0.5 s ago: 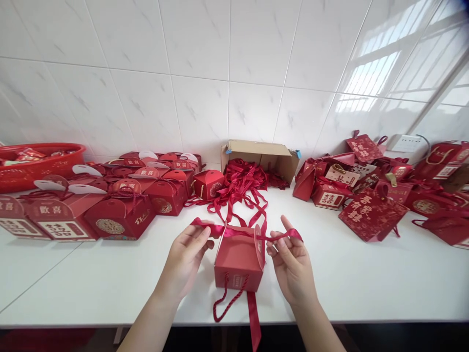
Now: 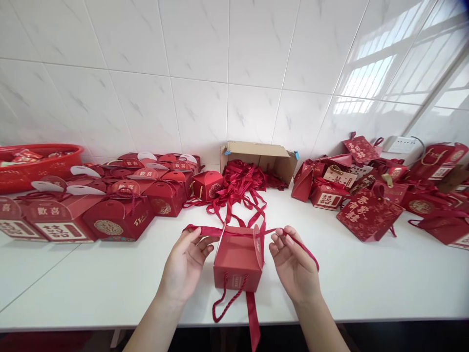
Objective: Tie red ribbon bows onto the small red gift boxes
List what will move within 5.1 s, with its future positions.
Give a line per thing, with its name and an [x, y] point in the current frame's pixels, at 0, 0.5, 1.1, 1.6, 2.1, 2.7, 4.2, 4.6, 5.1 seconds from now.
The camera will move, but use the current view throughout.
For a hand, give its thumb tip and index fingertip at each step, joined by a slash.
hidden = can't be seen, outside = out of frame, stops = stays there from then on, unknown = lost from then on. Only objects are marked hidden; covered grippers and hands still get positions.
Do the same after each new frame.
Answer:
red satin ribbon: [238, 233] [239, 233] [239, 233] [240, 231] [238, 237] [236, 244] [249, 187] [246, 187] [245, 233]
left hand: [202, 231]/[197, 233] [198, 235]/[198, 232] [188, 231]/[186, 230] [194, 194]/[194, 197] [218, 173]/[213, 175] [220, 150]/[217, 166] [253, 184]/[249, 170] [245, 173]/[246, 169] [178, 225]/[177, 219]
right hand: [284, 237]/[286, 233] [284, 230]/[286, 235] [289, 229]/[290, 236] [291, 208]/[292, 207] [275, 186]/[281, 178] [291, 160]/[307, 127] [264, 188]/[256, 188] [270, 195]/[251, 203] [326, 234]/[326, 243]

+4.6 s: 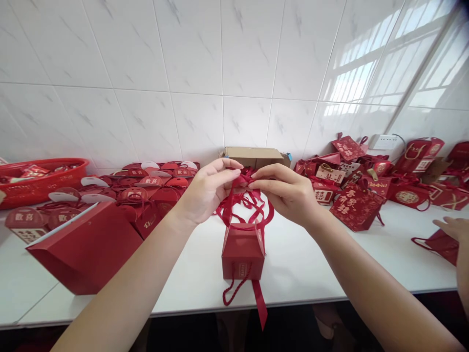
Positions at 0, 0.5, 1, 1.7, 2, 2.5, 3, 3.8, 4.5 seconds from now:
red satin ribbon: [243, 182] [245, 224] [244, 233] [243, 237] [248, 234] [254, 227] [252, 225] [242, 230] [244, 218]
left hand: [242, 171]/[242, 168] [187, 220]/[186, 216] [219, 228]/[215, 229] [233, 240]/[209, 242] [244, 236]/[237, 226] [245, 221]/[246, 225] [240, 219]/[249, 211] [232, 229]/[225, 243] [241, 202]/[247, 206]
right hand: [263, 187]/[248, 193] [314, 220]/[315, 229] [284, 222]/[280, 223] [262, 232]/[273, 245] [272, 227]/[278, 242] [265, 237]/[270, 246] [259, 234]/[254, 228] [246, 233]/[244, 234] [239, 230]/[242, 243]

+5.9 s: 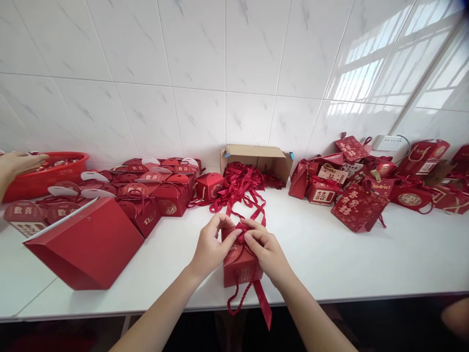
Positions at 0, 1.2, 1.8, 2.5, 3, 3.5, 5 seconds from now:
small red gift box with cord handle: [242, 260] [243, 268] stops
red satin ribbon: [241, 233] [246, 248] [244, 248] [244, 250] [246, 246] [246, 245] [248, 248]
left hand: [237, 233]/[234, 229] [235, 244]/[238, 246] [230, 234]/[232, 238] [233, 239]/[234, 249] [249, 239]/[233, 241] [250, 230]/[237, 241] [249, 237]/[226, 243]
right hand: [243, 234]/[240, 246] [255, 234]/[241, 235] [256, 246]/[244, 256] [257, 245]/[241, 256] [260, 235]/[262, 235] [263, 235]/[266, 240] [268, 236]/[272, 248]

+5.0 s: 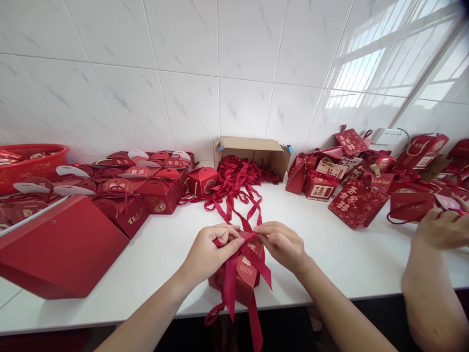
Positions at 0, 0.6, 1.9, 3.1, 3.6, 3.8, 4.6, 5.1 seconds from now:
small red gift box with cord handle: [238, 268] [238, 267] [233, 267] [330, 200] stops
red satin ribbon: [243, 246] [242, 246] [237, 247] [332, 191] stops
left hand: [241, 239]/[216, 247] [237, 248]/[219, 249] [239, 247]/[221, 254] [207, 272]/[206, 252] [211, 273]/[211, 253] [206, 269]/[204, 244] [177, 272]/[183, 253] [195, 265]/[195, 254]
right hand: [263, 237]/[266, 251] [262, 235]/[259, 231] [253, 228]/[263, 239] [292, 254]/[293, 237] [295, 251]/[294, 238] [294, 251]/[294, 237] [293, 251]/[293, 238] [296, 244]/[295, 231]

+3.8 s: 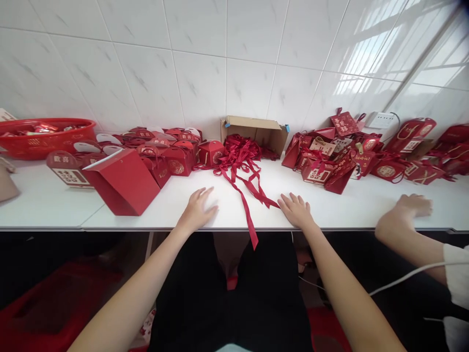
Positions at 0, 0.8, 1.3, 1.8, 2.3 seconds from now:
left hand: [216, 206]/[213, 191] [196, 204]/[200, 194] [208, 203]/[207, 200] [247, 187]/[238, 173] [240, 170]/[229, 161]
right hand: [279, 200]/[282, 195] [279, 200]/[281, 195] [282, 197]/[283, 191] [241, 177]/[250, 167] [250, 163]/[247, 161]

